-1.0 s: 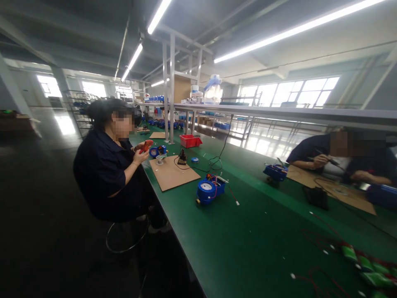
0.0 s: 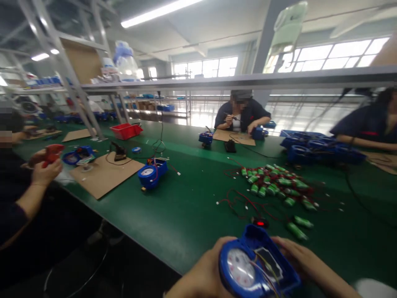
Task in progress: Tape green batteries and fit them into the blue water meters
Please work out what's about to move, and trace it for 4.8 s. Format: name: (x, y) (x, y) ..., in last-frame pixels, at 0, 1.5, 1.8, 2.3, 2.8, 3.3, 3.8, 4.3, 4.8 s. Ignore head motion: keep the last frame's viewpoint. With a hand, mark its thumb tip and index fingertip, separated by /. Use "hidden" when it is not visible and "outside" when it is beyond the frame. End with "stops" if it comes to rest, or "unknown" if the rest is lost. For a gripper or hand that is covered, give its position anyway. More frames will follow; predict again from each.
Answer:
blue water meter: (256, 267) (279, 271) stops
green circuit board with LCD: hidden (312, 289) (290, 266) (272, 227) (271, 231) (270, 236) stops
left hand: outside/(238, 243) outside/(258, 254) (265, 266)/(280, 259) (262, 229)/(262, 223) (261, 232)/(272, 250) (255, 232)/(260, 264) (255, 231)/(255, 260) (257, 231)/(271, 247) (257, 231)/(253, 217)

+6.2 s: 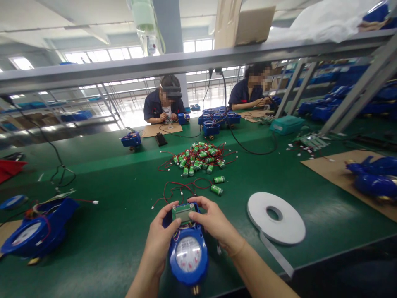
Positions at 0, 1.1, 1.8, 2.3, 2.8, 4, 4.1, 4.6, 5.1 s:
blue water meter: (188, 248) (190, 243) (190, 243) (190, 243) (190, 243) (189, 246) (188, 245) (185, 250) (180, 250)
green circuit board with LCD: (184, 214) (178, 213) (177, 208) (177, 208) (177, 208) (176, 207) (176, 207) (176, 206) (169, 204)
left hand: (182, 217)/(175, 203) (166, 212)/(163, 197) (165, 202)/(164, 207) (182, 187)/(179, 189) (184, 188)/(181, 188) (172, 192)/(175, 191) (163, 197)/(170, 196) (162, 219)/(167, 216) (162, 219)/(167, 218)
right hand: (189, 215)/(187, 201) (220, 195)/(214, 191) (195, 195)/(198, 205) (187, 196)/(194, 204) (183, 195)/(188, 203) (190, 193)/(183, 202) (191, 198)/(183, 202) (190, 209)/(186, 207) (191, 209)/(186, 205)

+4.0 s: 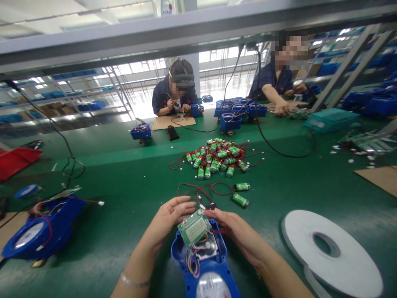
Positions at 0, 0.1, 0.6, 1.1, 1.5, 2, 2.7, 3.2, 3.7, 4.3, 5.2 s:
blue water meter: (205, 267) (204, 265) (200, 270) (193, 270) (192, 270) (191, 271) (192, 271) (190, 271) stops
green circuit board with LCD: (194, 228) (195, 228) (193, 225) (184, 222) stops
left hand: (188, 204)/(191, 200) (176, 211)/(184, 206) (175, 241)/(180, 230) (176, 240)/(180, 235) (175, 241)/(178, 234) (175, 240)/(177, 233) (175, 241)/(179, 234) (174, 240)/(179, 231) (174, 239)/(179, 232) (173, 240)/(176, 232) (173, 240)/(175, 230)
right hand: (212, 210)/(201, 217) (214, 218)/(201, 218) (214, 236)/(205, 225) (216, 237)/(205, 223) stops

